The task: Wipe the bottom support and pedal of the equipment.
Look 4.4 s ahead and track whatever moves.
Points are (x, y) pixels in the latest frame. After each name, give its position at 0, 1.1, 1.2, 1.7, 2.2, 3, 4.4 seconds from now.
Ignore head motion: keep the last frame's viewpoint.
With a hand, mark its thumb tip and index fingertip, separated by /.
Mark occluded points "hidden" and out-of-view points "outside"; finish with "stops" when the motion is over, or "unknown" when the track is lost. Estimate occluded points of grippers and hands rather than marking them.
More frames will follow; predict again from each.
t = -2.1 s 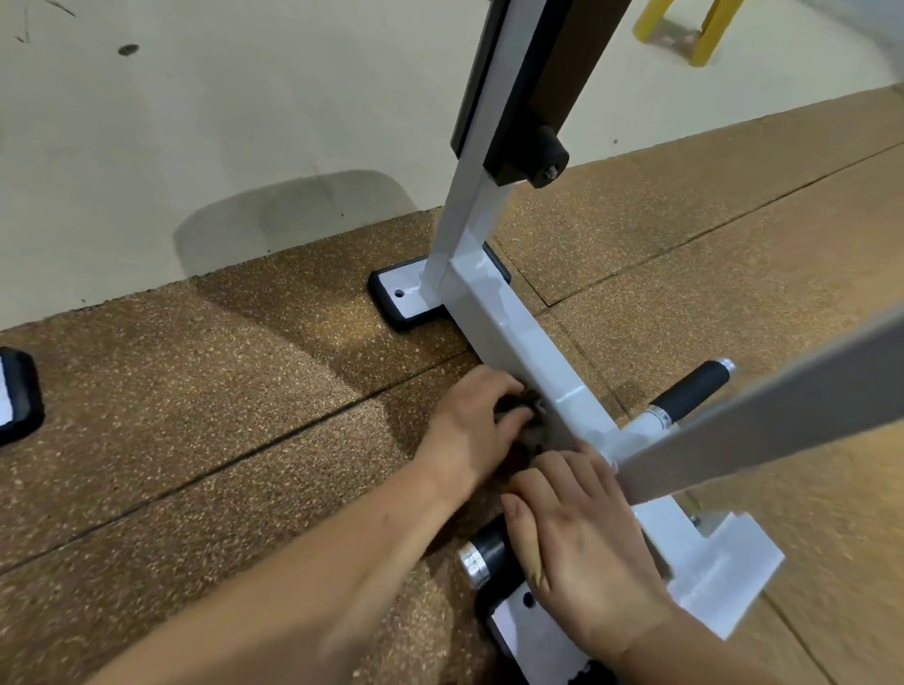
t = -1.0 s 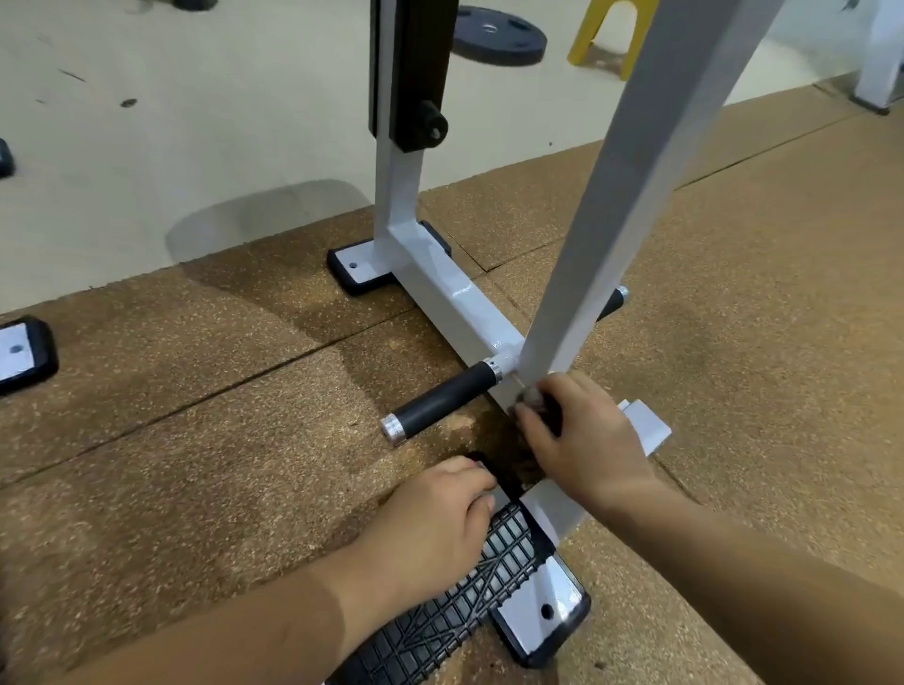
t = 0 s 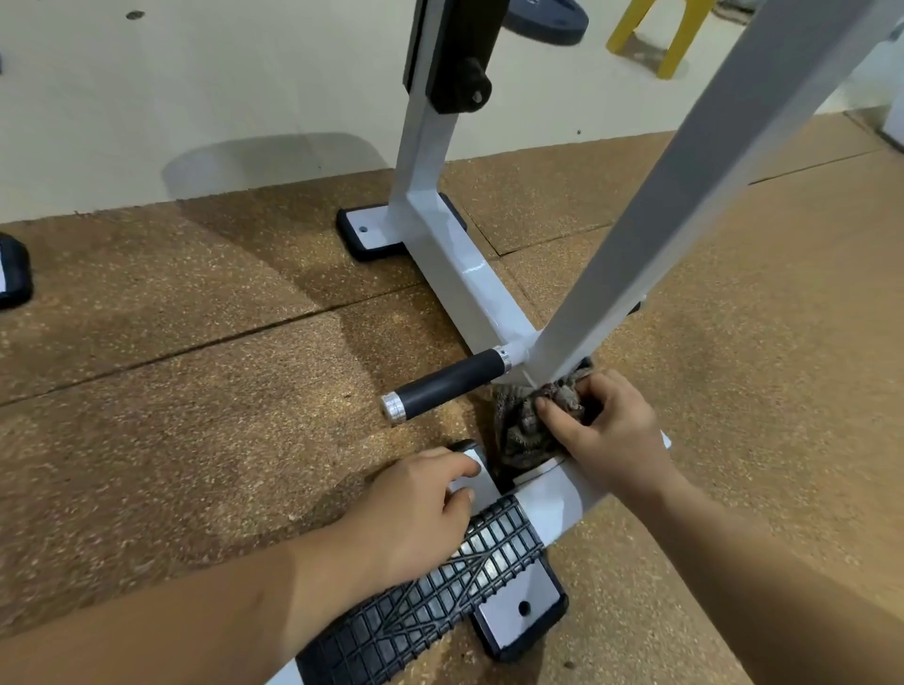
gray cleaning rag: (540, 417) (539, 425) (533, 423) (535, 419) (610, 454) (627, 434) (556, 479)
left hand: (472, 481)/(482, 458) (468, 478)/(481, 453) (470, 479)/(482, 453) (471, 479)/(485, 467) (493, 488)/(522, 461) (536, 588)/(538, 483) (521, 559)/(521, 504)
right hand: (539, 406)/(576, 415) (539, 408)/(562, 387) (545, 412)/(562, 382) (544, 415)/(558, 385) (648, 449)/(666, 435) (601, 466)/(606, 414) (553, 528)/(541, 466)

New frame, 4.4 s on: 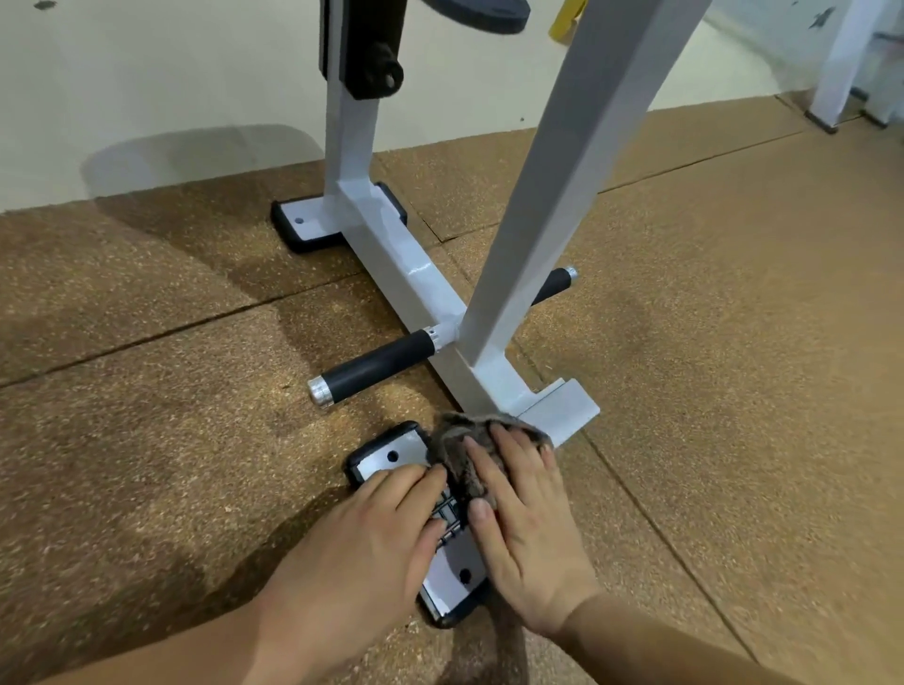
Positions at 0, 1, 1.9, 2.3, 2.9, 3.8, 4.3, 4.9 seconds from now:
gray cleaning rag: (483, 449) (522, 457) (563, 418) (512, 465) (512, 461) (444, 562) (348, 463) (382, 459)
left hand: (443, 525)/(450, 475) (449, 506)/(456, 454) (459, 481)/(466, 428) (455, 493)/(459, 438) (439, 504)/(448, 444) (460, 547)/(469, 445) (347, 468)/(365, 398) (376, 492)/(406, 450)
right hand: (480, 495)/(470, 438) (505, 479)/(516, 477) (548, 426)/(595, 405) (484, 476)/(543, 440) (493, 473)/(541, 439) (468, 486)/(478, 555) (399, 514)/(406, 487) (430, 528)/(445, 461)

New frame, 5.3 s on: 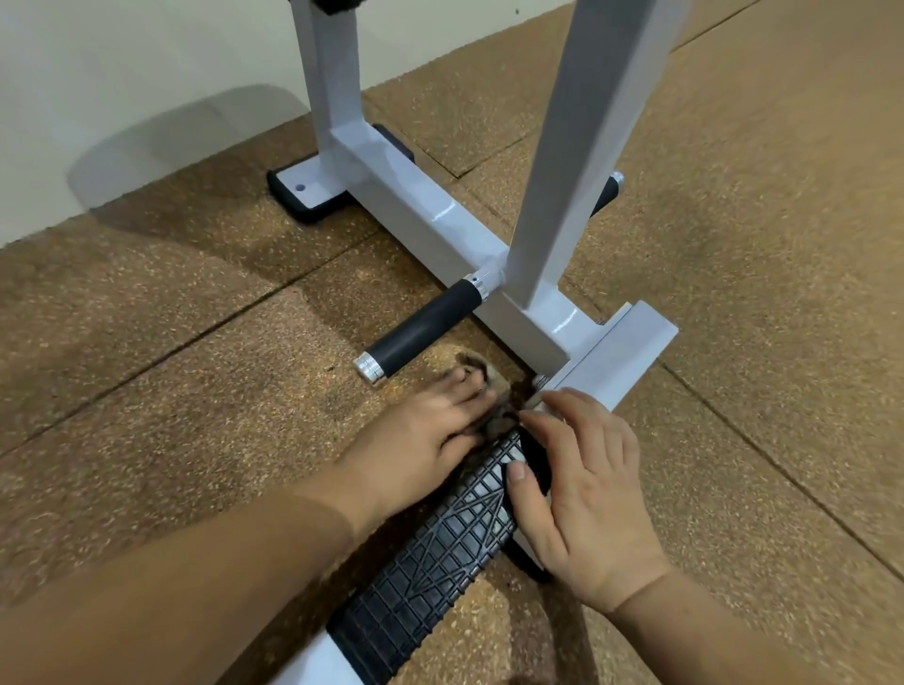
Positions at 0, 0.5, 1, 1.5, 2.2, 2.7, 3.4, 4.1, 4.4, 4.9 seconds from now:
gray cleaning rag: (482, 395) (466, 409) (470, 404) (482, 402) (483, 401) (556, 470) (584, 518) (582, 534) (575, 510) (560, 569)
left hand: (470, 432)/(494, 387) (464, 457)/(471, 419) (457, 451)/(468, 411) (474, 442)/(490, 409) (470, 442)/(493, 402) (574, 456)/(598, 443) (523, 536)/(513, 445) (486, 558)/(493, 456) (464, 579)/(491, 473) (437, 603)/(494, 517)
right hand: (521, 459)/(527, 417) (519, 463)/(527, 420) (517, 459)/(526, 415) (521, 457)/(526, 417) (518, 462)/(526, 419) (605, 416)/(557, 393) (558, 494)/(579, 441) (531, 529)/(554, 470) (560, 482)/(587, 436) (514, 586)/(520, 511)

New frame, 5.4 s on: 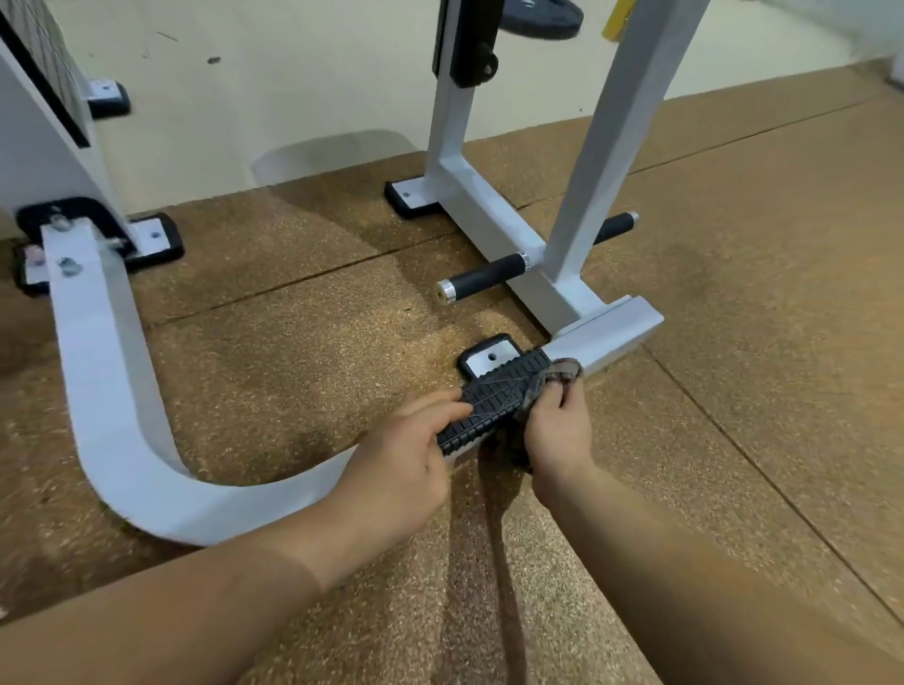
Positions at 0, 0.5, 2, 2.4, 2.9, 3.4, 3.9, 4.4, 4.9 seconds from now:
gray cleaning rag: (541, 403) (521, 407) (359, 472) (385, 443) (360, 480) (330, 462) (382, 471) (391, 461) (376, 488)
left hand: (429, 436)/(471, 402) (407, 445)/(447, 403) (398, 486)/(363, 487) (391, 426)/(375, 400) (387, 530)/(371, 443) (404, 531)/(361, 520) (409, 475)/(374, 438) (416, 472)/(374, 411) (388, 488)/(370, 420)
right hand: (559, 380)/(574, 365) (535, 395)/(560, 385) (405, 387)/(431, 408) (415, 381)/(433, 401) stops

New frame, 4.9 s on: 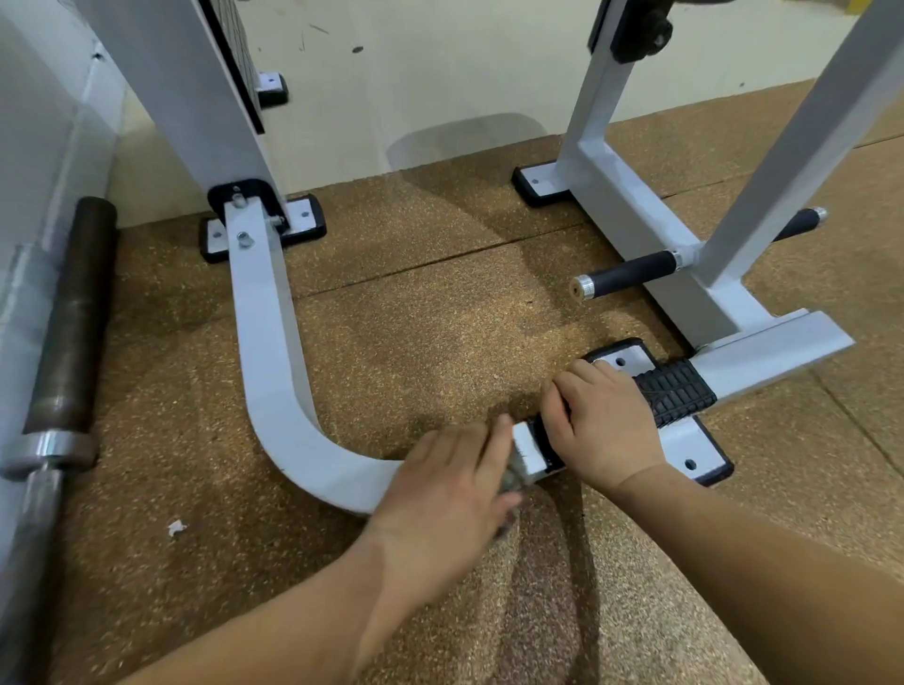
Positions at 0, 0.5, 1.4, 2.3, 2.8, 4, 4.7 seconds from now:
gray cleaning rag: (500, 484) (526, 461) (494, 477) (523, 464) (501, 484) (473, 485) (527, 498)
left hand: (514, 487)/(498, 415) (535, 482)/(509, 405) (519, 489)/(497, 412) (543, 479)/(519, 406) (510, 511)/(511, 421) (482, 511)/(514, 428) (535, 472)/(531, 380)
right hand: (550, 382)/(560, 408) (548, 375)/(561, 404) (556, 414)/(562, 402) (565, 435)/(563, 396) stops

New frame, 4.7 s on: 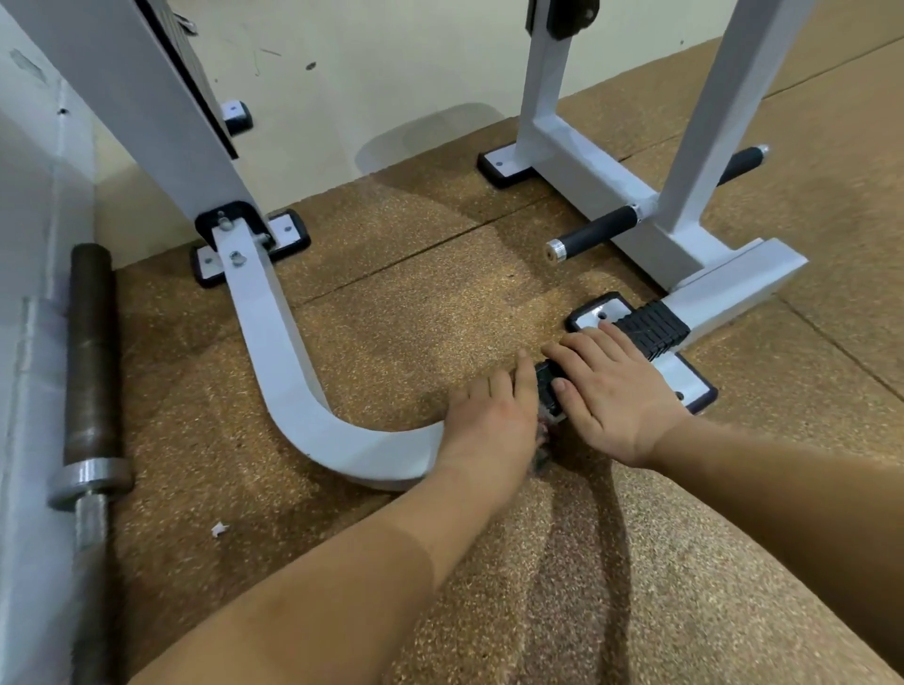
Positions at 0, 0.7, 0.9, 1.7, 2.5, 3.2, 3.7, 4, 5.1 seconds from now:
gray cleaning rag: (534, 445) (339, 462) (329, 440) (276, 373) (268, 342) (248, 314) (207, 303) (235, 286) (208, 217)
left hand: (538, 422)/(521, 340) (341, 485)/(329, 401) (273, 481)/(260, 409) (230, 477)/(202, 417) (211, 393)/(185, 358) (207, 352)/(189, 335) (204, 345)/(188, 333) (199, 351)/(198, 347) (206, 348)/(187, 333)
right hand: (559, 378)/(555, 354) (349, 464)/(359, 411) (339, 479)/(373, 421) (256, 402)/(270, 335) (272, 403)/(269, 346) (236, 310)/(235, 264) (189, 276)/(202, 231) (216, 287)/(214, 234) (195, 198)/(196, 175)

